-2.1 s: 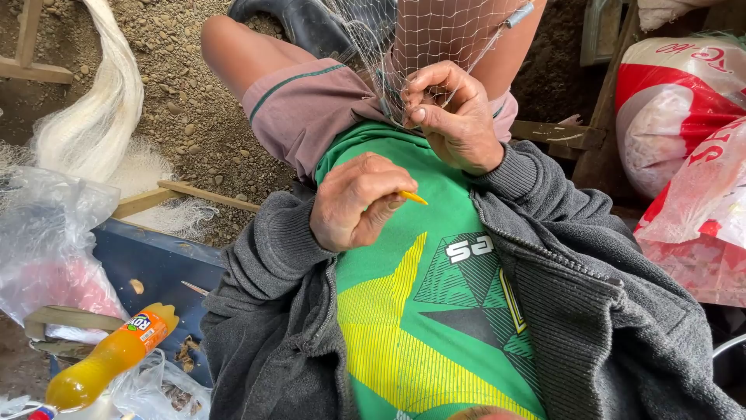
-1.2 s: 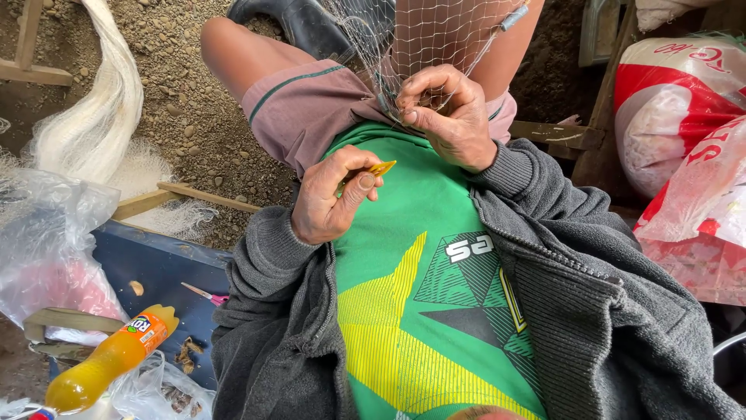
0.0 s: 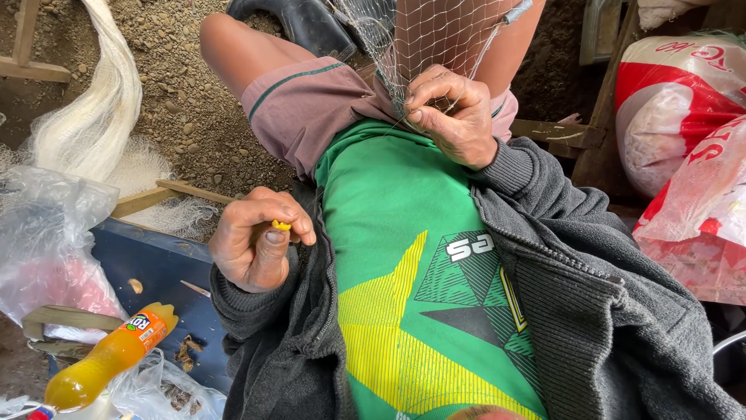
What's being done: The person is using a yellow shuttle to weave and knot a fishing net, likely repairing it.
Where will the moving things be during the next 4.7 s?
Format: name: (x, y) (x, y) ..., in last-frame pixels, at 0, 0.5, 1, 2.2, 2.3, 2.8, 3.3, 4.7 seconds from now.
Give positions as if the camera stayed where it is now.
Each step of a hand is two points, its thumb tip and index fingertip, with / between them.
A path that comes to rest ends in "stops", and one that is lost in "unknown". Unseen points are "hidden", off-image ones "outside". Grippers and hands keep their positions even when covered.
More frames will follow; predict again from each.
yellow netting shuttle: (280, 225) (243, 242) (221, 249) (165, 272) (162, 273) (160, 253) (368, 126) (402, 114)
left hand: (280, 230)/(285, 219) (249, 242)/(253, 230) (230, 253)/(233, 239) (184, 268)/(176, 256) (181, 268)/(173, 257) (171, 252)/(164, 243) (398, 128)/(391, 125) (428, 109)/(412, 103)
right hand: (406, 110)/(410, 106) (414, 109)/(417, 107) (416, 108)/(419, 106) (422, 108)/(425, 106) (423, 109)/(425, 106) (422, 109)/(427, 107) (440, 120)/(446, 116) (426, 119)/(428, 116)

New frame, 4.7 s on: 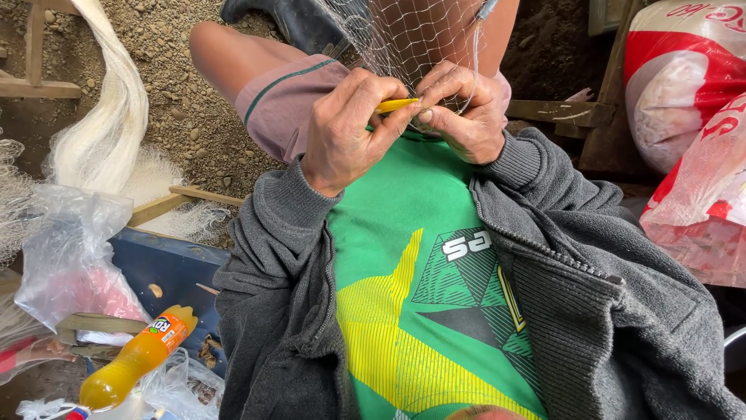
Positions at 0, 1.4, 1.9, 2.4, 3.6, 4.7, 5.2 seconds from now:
yellow netting shuttle: (390, 106) (386, 93) (397, 112) (393, 114) (401, 130) (359, 127) (353, 98)
white mesh fishing net: (410, 37) outside outside outside outside outside (419, 10)
left hand: (417, 99)/(401, 94) (415, 90)/(417, 83) (413, 88)/(425, 83) (408, 90)/(420, 83) (413, 91)/(432, 85) (393, 93)/(411, 78) (403, 83)/(398, 75)
right hand: (418, 109)/(421, 105) (428, 97)/(429, 93) (418, 86)/(414, 83) (416, 91)/(414, 86) (420, 89)/(414, 89) (413, 96)/(416, 88) (406, 103)/(410, 95)

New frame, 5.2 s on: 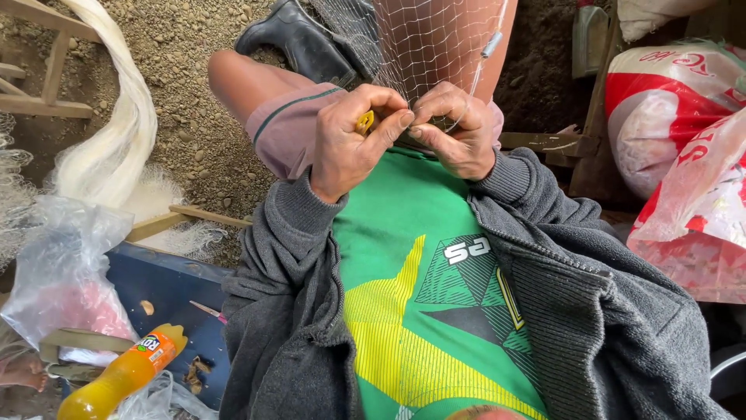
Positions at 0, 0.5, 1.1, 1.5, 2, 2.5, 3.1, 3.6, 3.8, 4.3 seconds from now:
yellow netting shuttle: (365, 121) (365, 123) (369, 124) (366, 118) (359, 119) (361, 136) (389, 120) (447, 127) (463, 176) (396, 207)
left hand: (410, 110)/(406, 103) (409, 117)/(408, 107) (406, 110)/(406, 104) (411, 110)/(407, 104) (397, 110)/(402, 108) (365, 136)/(379, 113) (370, 125)/(378, 117) (437, 120)/(455, 116) (482, 210)/(500, 210) (389, 209)/(410, 197)
right hand: (411, 128)/(415, 122) (406, 130)/(409, 125) (410, 127)/(406, 120) (409, 126)/(410, 118) (414, 132)/(416, 128) (426, 121)/(419, 119) (406, 136)/(410, 124) (436, 134)/(433, 123) (443, 116)/(442, 114) (436, 124)/(428, 111)

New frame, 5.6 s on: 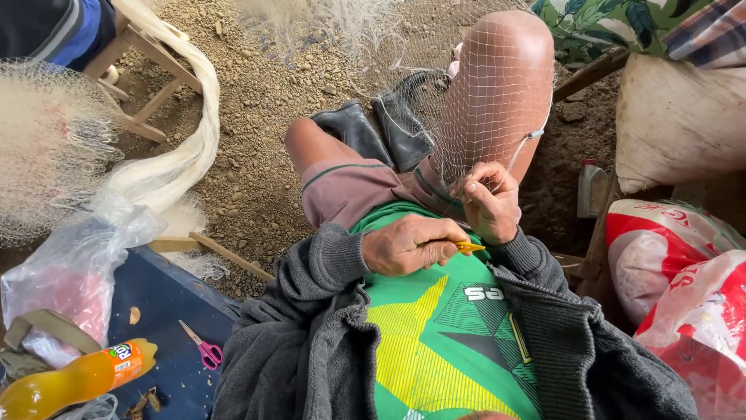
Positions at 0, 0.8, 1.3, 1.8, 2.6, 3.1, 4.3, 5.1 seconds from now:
yellow netting shuttle: (464, 246) (459, 236) (459, 231) (495, 207) (481, 201) (446, 184) (468, 124) (443, 101)
white mesh fishing net: (472, 117) (478, 109) (478, 99) (466, 97) (479, 98) (498, 123) (499, 133) (468, 145)
left hand: (455, 244)/(468, 249) (448, 235)/(463, 239) (450, 230)/(462, 234) (474, 206)/(485, 212) (469, 204)/(483, 212) (449, 183)/(461, 177) (497, 140)/(494, 154) (478, 100)/(468, 118)
right hand: (465, 184)/(470, 181) (464, 181)/(468, 178) (467, 179)/(473, 175) (469, 176)/(472, 171) (490, 124)/(496, 116) (494, 194)/(502, 188) (463, 191)/(467, 193) (450, 193)/(456, 193)

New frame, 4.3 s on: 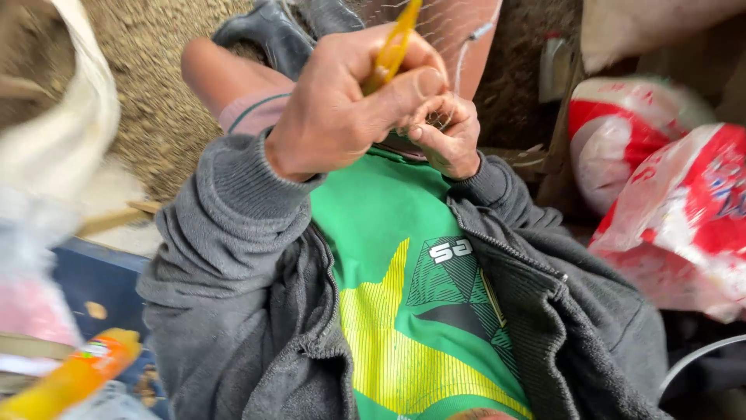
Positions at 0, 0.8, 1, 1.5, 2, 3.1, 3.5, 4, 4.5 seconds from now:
yellow netting shuttle: (392, 52) (343, 20) (318, 4) (330, 24) (343, 43) (423, 117) (447, 120) (314, 130) (360, 169)
white mesh fishing net: (443, 35) (404, 62) (400, 61) (396, 57) (398, 56) (383, 33) (385, 30) (399, 64) (407, 67)
left hand: (438, 75)/(437, 93) (397, 12)/(391, 38) outside/(348, 41) outside/(321, 12) (359, 57)/outside (423, 137)/(427, 95) (445, 117)/(448, 107) (334, 131)/(361, 125) (396, 173)/(421, 159)
right hand: (408, 127)/(414, 126) (393, 133)/(400, 130) (395, 131)/(401, 131) (396, 133)/(403, 131) (400, 131)/(407, 126) (401, 124)/(404, 118) (395, 125)/(401, 122) (393, 122)/(397, 124) (397, 127)/(402, 126)

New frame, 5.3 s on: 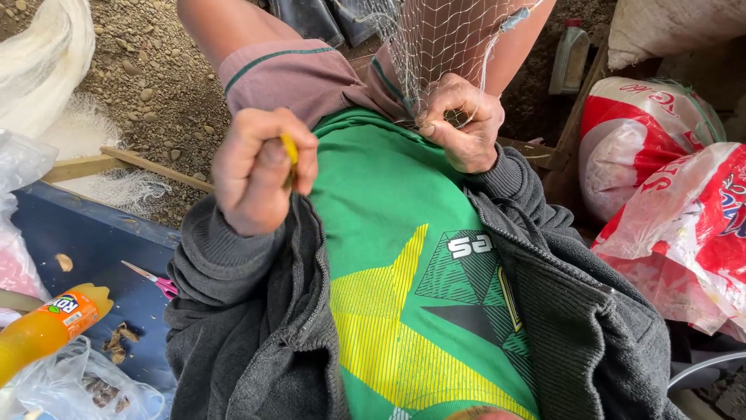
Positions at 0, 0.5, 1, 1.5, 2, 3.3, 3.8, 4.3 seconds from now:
yellow netting shuttle: (289, 157) (340, 174) (367, 124) (355, 117) (329, 118) (408, 123) (413, 117) (425, 103)
white mesh fishing net: (443, 41) (440, 43) (438, 46) (436, 43) (438, 46) (431, 46) (427, 39) (424, 14)
left hand: (280, 146)/(305, 140) (350, 170)/(358, 162) (383, 131)/(374, 135) (372, 123)/(354, 131) (352, 129)/(352, 108) (405, 123)/(403, 118) (405, 115)/(413, 112) (417, 105)/(424, 93)
right hand: (418, 122)/(428, 121) (418, 118)/(427, 117) (410, 120)/(418, 121) (413, 112)/(417, 119) (433, 118)/(439, 125) (433, 118)/(437, 121) (427, 121)/(434, 118) (428, 111)/(431, 107)

